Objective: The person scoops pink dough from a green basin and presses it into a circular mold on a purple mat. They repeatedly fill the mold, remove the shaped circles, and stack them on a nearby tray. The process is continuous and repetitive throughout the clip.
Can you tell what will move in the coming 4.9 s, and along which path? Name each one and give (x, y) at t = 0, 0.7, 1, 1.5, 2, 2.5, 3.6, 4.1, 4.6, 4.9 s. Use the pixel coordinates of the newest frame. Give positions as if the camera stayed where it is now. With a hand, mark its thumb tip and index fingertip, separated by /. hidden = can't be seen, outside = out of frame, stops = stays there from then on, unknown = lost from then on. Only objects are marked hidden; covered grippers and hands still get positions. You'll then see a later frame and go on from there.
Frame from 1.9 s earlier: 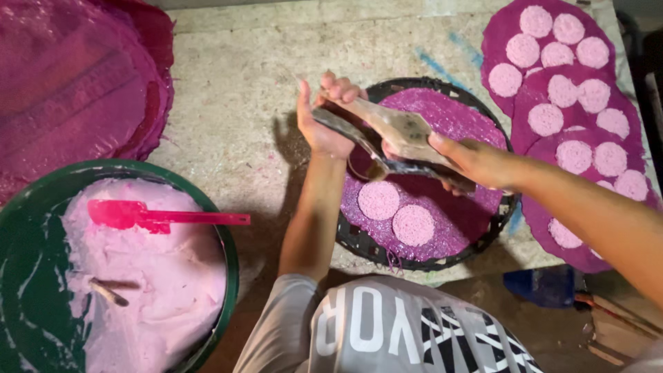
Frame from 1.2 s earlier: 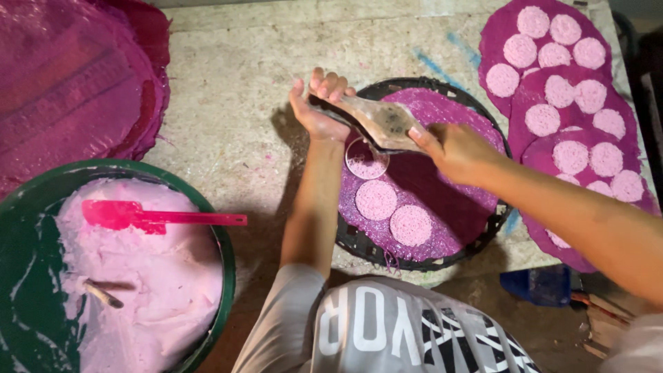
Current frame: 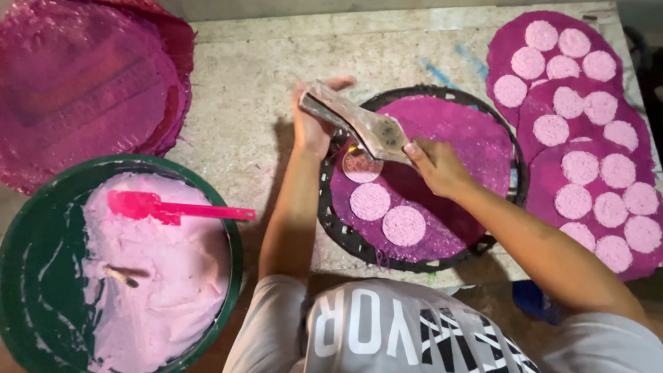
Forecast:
wooden dough press with brass barrel: (373, 137) (467, 139) (610, 223) (618, 212) (624, 254) (635, 266) (661, 216) outside outside outside
white ring mold: (363, 164) (363, 164) (363, 164) (363, 164) (363, 164) (396, 220) (384, 184) stops
left hand: (300, 89)/(341, 90) (341, 167)/(332, 143) (329, 167)/(322, 151) (336, 204)/(331, 189) (385, 266)/(358, 218) (416, 257)/(403, 203) (367, 202)/(340, 184) outside outside outside
right hand: (407, 144)/(415, 163) (496, 187)/(468, 192) (534, 240)/(540, 246) (548, 223)/(541, 233) (562, 255)/(582, 251) (576, 265)/(582, 259) (596, 237)/(606, 230) outside outside (142, 349)/(117, 349)

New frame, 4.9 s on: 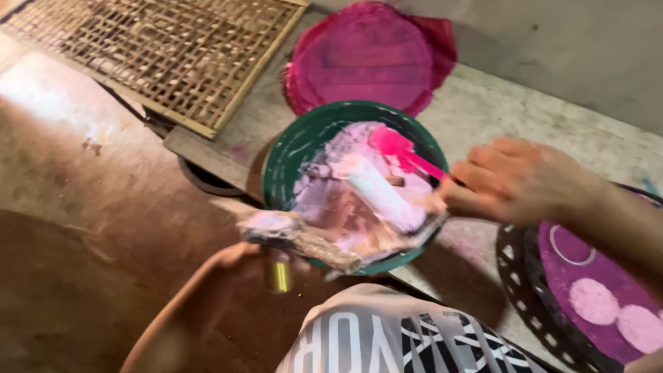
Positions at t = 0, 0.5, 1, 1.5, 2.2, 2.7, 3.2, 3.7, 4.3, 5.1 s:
wooden dough press with brass barrel: (321, 236) (257, 167) (265, 169) (261, 171) (280, 156) (312, 183) (305, 189) (273, 140) (284, 140) (308, 186)
wooden dough stick: (352, 177) (339, 168) (334, 183) (328, 199) (380, 146) (381, 186) (380, 195) (334, 198) (348, 183) (403, 170)
left hand: (288, 251)/(302, 229) (276, 179)/(271, 172) (283, 176)/(266, 161) (280, 183)/(261, 164) (300, 163)/(278, 125) (319, 192)/(320, 166) (313, 196)/(306, 161) (285, 143)/(264, 117) (289, 144)/(264, 111) (325, 200)/(314, 160)
right hand: (456, 199)/(446, 188) (341, 172)/(356, 172) (359, 170)/(361, 170) (347, 203)/(341, 198) (402, 153)/(383, 140) (346, 225)/(350, 189) (359, 208)/(352, 192) (352, 218)/(339, 186) (378, 204)/(353, 178) (375, 194)/(373, 188)

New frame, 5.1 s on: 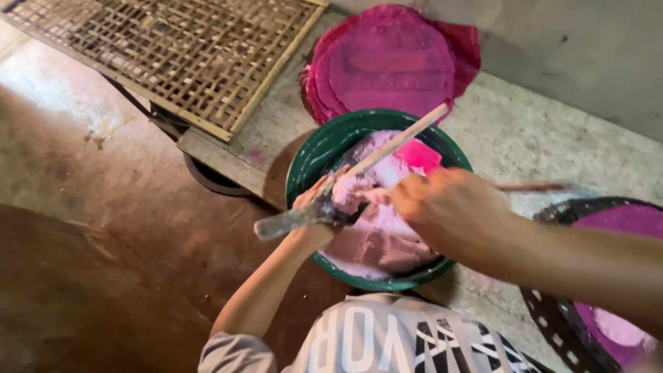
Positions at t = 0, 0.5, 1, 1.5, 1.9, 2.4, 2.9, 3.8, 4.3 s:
wooden dough press with brass barrel: (336, 197) (322, 196) (304, 179) (328, 190) (303, 162) (301, 154) (348, 175) outside outside
wooden dough stick: (456, 191) (433, 202) (437, 186) (429, 200) (372, 211) (365, 201) (359, 223) stops
left hand: (354, 212)/(342, 169) (328, 198)/(326, 162) (319, 182)/(313, 169) (343, 193)/(328, 154) (326, 170)/(301, 138) (318, 162)/(291, 132) (341, 203)/(345, 190) outside (570, 287)/(614, 247)
right hand: (419, 213)/(418, 206) (427, 222)/(420, 211) (455, 200)/(427, 182) (395, 211)/(379, 199) (377, 219)/(358, 189) (376, 211)/(363, 190) (418, 197)/(422, 132) outside outside

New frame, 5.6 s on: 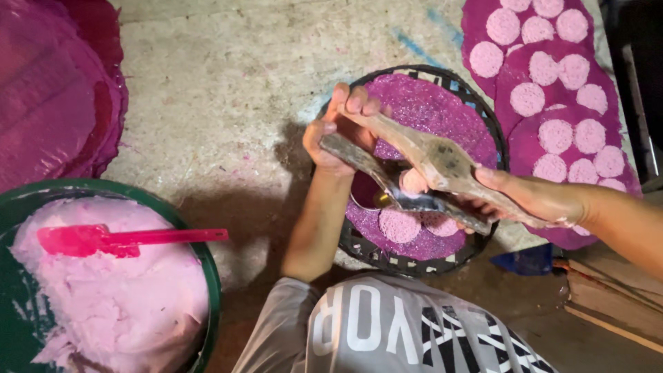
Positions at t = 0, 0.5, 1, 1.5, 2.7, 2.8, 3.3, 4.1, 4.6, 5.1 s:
wooden dough press with brass barrel: (425, 174) (382, 173) (395, 166) (400, 173) (498, 203) (510, 204) (507, 188) (374, 127) (381, 113) (392, 123)
white ring mold: (369, 193) (369, 193) (369, 193) (369, 193) (379, 194) (381, 194) (371, 143) stops
left hand: (326, 125)/(338, 102) (290, 113)/(300, 104) (310, 101)/(321, 97) (312, 109)/(328, 101) (377, 219)/(368, 159) (379, 220)/(371, 159) (377, 152)/(363, 101) (263, 72)/(294, 78) (283, 55)/(305, 69) (298, 63)/(318, 77)
right hand: (480, 172)/(455, 199) (427, 180)/(425, 223) (434, 178)/(440, 203) (438, 179)/(436, 215) (536, 265)/(472, 217) (544, 265)/(475, 219) (543, 245)/(477, 214) (406, 130)/(419, 168) (415, 119)/(424, 137) (423, 120)/(437, 156)

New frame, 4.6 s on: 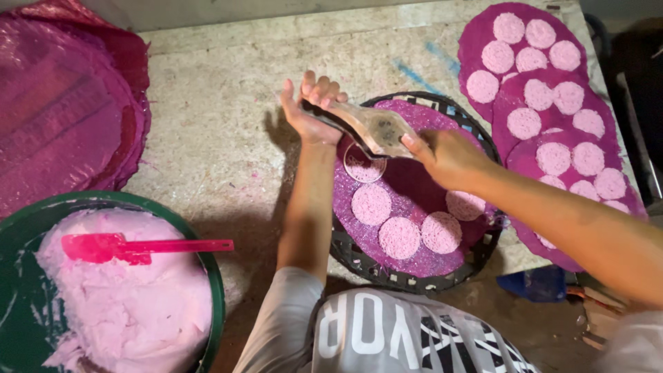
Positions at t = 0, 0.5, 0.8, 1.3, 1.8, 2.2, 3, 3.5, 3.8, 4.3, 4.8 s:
wooden dough press with brass barrel: (375, 133) (387, 142) (374, 137) (371, 133) (519, 182) (606, 236) outside outside outside outside outside
white ring mold: (365, 162) (365, 162) (365, 162) (365, 162) (368, 162) (372, 155) (417, 188) stops
left hand: (285, 83)/(305, 95) (300, 90)/(317, 102) (289, 80)/(308, 94) (306, 111)/(313, 92) (357, 179)/(357, 148) (392, 175)/(371, 125) outside outside outside outside outside
right hand: (405, 138)/(417, 155) (415, 139)/(432, 172) (408, 136)/(422, 167) (415, 160)/(399, 175) (540, 228)/(486, 225) (610, 282)/(544, 262) outside/(503, 359) outside outside outside/(88, 350) outside/(87, 366)

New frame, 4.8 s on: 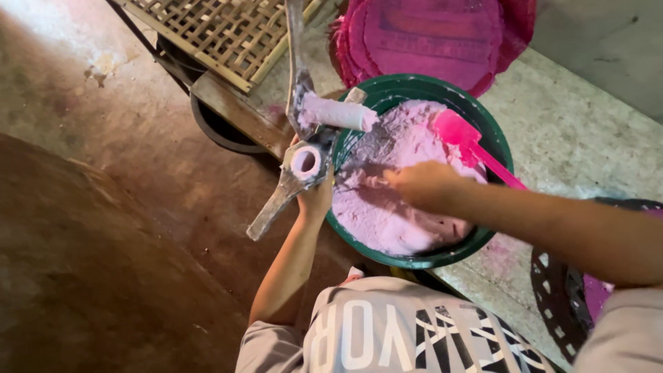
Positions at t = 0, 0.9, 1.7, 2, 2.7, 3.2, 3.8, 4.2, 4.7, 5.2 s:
wooden dough press with brass barrel: (308, 145) (380, 170) (396, 178) (384, 175) (401, 180) (403, 169) (380, 134) (382, 132) (324, 74) (606, 302)
wooden dough stick: (378, 181) (491, 158) (499, 200) (506, 204) (501, 224) (538, 207) (431, 162) (444, 165) (417, 206) hidden
left hand: (326, 157)/(312, 141) (400, 177)/(400, 134) (413, 205)/(415, 168) (399, 182)/(396, 144) (419, 197)/(420, 145) (422, 186)/(421, 132) (409, 142)/(387, 93) (395, 137)/(369, 93) (347, 113)/(341, 101) (541, 303)/(551, 286)
right hand: (403, 189)/(400, 185) (521, 168)/(483, 153) (464, 209)/(460, 192) (524, 228)/(499, 195) (464, 222)/(459, 196) (492, 212)/(479, 186) (454, 201)/(438, 156) (460, 195)/(450, 164) (438, 232)/(428, 188) outside

